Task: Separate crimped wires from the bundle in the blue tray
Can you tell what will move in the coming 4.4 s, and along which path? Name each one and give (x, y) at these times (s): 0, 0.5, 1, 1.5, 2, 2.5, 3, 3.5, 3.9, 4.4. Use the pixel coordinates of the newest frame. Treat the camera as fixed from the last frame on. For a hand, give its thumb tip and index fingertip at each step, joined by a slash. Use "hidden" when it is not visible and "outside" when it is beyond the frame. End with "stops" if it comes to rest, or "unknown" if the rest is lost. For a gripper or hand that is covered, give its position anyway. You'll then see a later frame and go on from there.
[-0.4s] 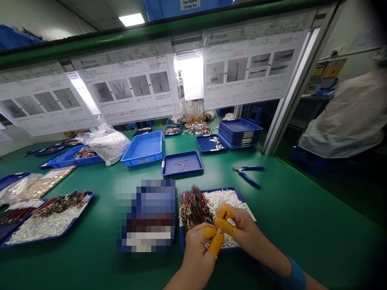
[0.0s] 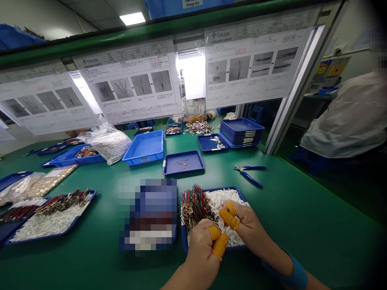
crimped wire set with white sleeves: (223, 226) (216, 215) (142, 234) (132, 234) hidden hidden hidden hidden hidden hidden
crimped wire set with white sleeves: hidden hidden hidden hidden (218, 222) (219, 218) (219, 218) (224, 222) (227, 229) (219, 219)
left hand: (224, 235)/(222, 249) (212, 229)/(216, 232) (138, 239)/(143, 233) (119, 254)/(127, 236) (210, 227)/(212, 220) (221, 223)/(218, 227) (222, 225)/(217, 232) (228, 237)/(223, 243) (229, 242)/(221, 250) (219, 226)/(215, 230)
right hand: (220, 211)/(233, 226) (224, 202)/(228, 211) (222, 210)/(218, 207) (222, 211)/(218, 211) (222, 210)/(219, 201) (221, 212)/(220, 198) (225, 205)/(226, 209) (226, 209)/(225, 208) (222, 216)/(220, 213) (219, 212)/(213, 201)

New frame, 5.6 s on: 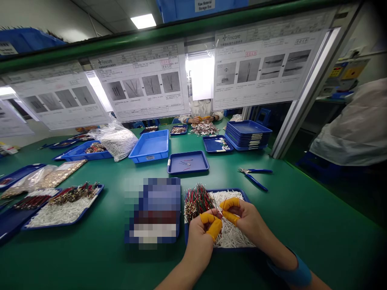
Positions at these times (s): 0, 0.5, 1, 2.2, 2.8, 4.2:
crimped wire set with white sleeves: (220, 215) (219, 215) (220, 214) (227, 224) (223, 222) (222, 218)
left hand: (228, 222)/(223, 222) (228, 226)/(225, 226) (223, 224)/(221, 218) (227, 239)/(225, 242) (226, 235)/(223, 236) (221, 231)/(220, 231)
right hand: (221, 214)/(222, 210) (224, 213)/(218, 200) (227, 204)/(226, 199) (232, 202)/(231, 196) (228, 210)/(224, 200) (228, 207)/(225, 199)

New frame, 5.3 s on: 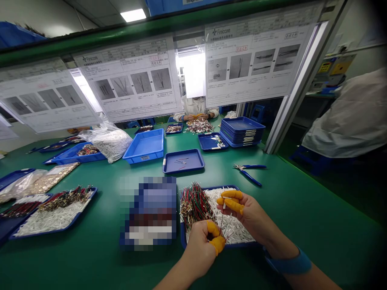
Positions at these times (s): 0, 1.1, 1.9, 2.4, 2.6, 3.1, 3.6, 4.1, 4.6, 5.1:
crimped wire set with white sleeves: (221, 224) (216, 217) (220, 222) (218, 222) (219, 221) (218, 222) (222, 225) (220, 222) (226, 227) (203, 234)
left hand: (222, 245)/(218, 245) (221, 228)/(217, 230) (224, 232)/(224, 231) (224, 235)/(222, 235) (225, 233)/(221, 237) (221, 226)/(213, 231) (227, 229)/(233, 241) (223, 230)/(223, 234) (227, 235)/(217, 250) (198, 244)/(199, 255)
right hand: (225, 201)/(222, 197) (219, 211)/(213, 208) (218, 217)/(220, 215) (216, 218)/(216, 217) (215, 225)/(216, 224) (216, 219)/(220, 223) (219, 222)/(220, 221) (218, 216)/(221, 221) (226, 217)/(220, 216) (222, 225)/(217, 218)

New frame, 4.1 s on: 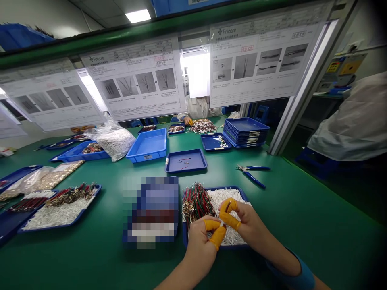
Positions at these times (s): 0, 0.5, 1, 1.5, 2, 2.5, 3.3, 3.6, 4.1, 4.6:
crimped wire set with white sleeves: (223, 222) (228, 228) (205, 234) (131, 234) hidden hidden hidden hidden hidden hidden
crimped wire set with white sleeves: hidden hidden hidden hidden hidden (193, 209) (219, 219) (214, 220) (215, 220) (220, 222)
left hand: (225, 231)/(226, 235) (230, 236)/(219, 251) (200, 243)/(201, 255) (122, 244)/(127, 240) (176, 223)/(177, 213) (188, 207)/(187, 208) (223, 240)/(228, 246) (217, 237)/(214, 241) (217, 236)/(213, 240) (222, 241)/(218, 247)
right hand: (220, 217)/(224, 221) (228, 218)/(222, 217) (224, 226)/(219, 219) (223, 222)/(217, 214) (214, 222)/(209, 212) (214, 219)/(209, 215) (218, 214)/(214, 211) (214, 224)/(210, 220) (223, 208)/(222, 212) (225, 210)/(222, 211)

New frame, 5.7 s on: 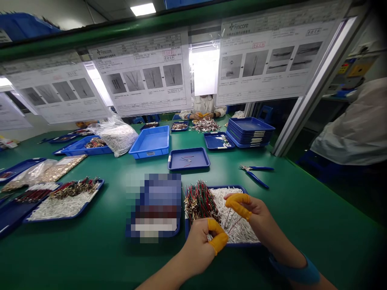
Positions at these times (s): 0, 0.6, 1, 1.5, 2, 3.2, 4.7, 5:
crimped wire set with white sleeves: (228, 222) (222, 219) (221, 216) (222, 216) (221, 215) (225, 217) (223, 213) (222, 214)
left hand: (227, 238)/(222, 245) (223, 232)/(219, 237) (222, 227)/(221, 230) (226, 231)/(227, 233) (224, 228)/(222, 229) (224, 233)/(221, 236) (218, 228)/(218, 228) (218, 228)/(218, 228)
right hand: (231, 204)/(227, 204) (229, 213)/(228, 214) (229, 209)/(227, 207) (225, 210)/(224, 208) (224, 210)/(221, 199) (234, 201)/(235, 193) (235, 200)/(234, 192) (231, 203)/(229, 197)

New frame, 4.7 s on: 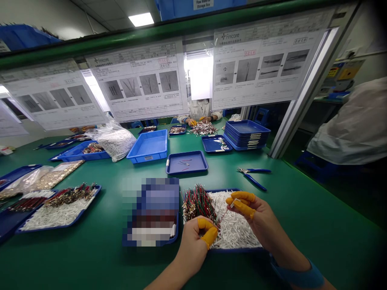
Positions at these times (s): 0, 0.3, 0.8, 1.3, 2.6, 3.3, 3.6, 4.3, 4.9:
crimped wire set with white sleeves: (221, 218) (221, 219) (221, 219) (221, 219) (225, 223) (219, 227) (218, 227) (219, 226) (221, 224)
left hand: (217, 234)/(217, 234) (217, 234)/(217, 233) (217, 233)/(217, 233) (217, 234)/(217, 235) (223, 243)/(221, 248) (218, 234)/(217, 235) (216, 234)/(216, 234) (219, 233)/(219, 234) (222, 236)/(223, 235)
right hand: (233, 204)/(232, 196) (228, 208)/(227, 201) (232, 205)/(232, 197) (228, 208)/(227, 201) (233, 203)/(227, 201) (231, 211)/(227, 204) (238, 220)/(235, 217) (230, 225)/(229, 226) (229, 222)/(224, 221)

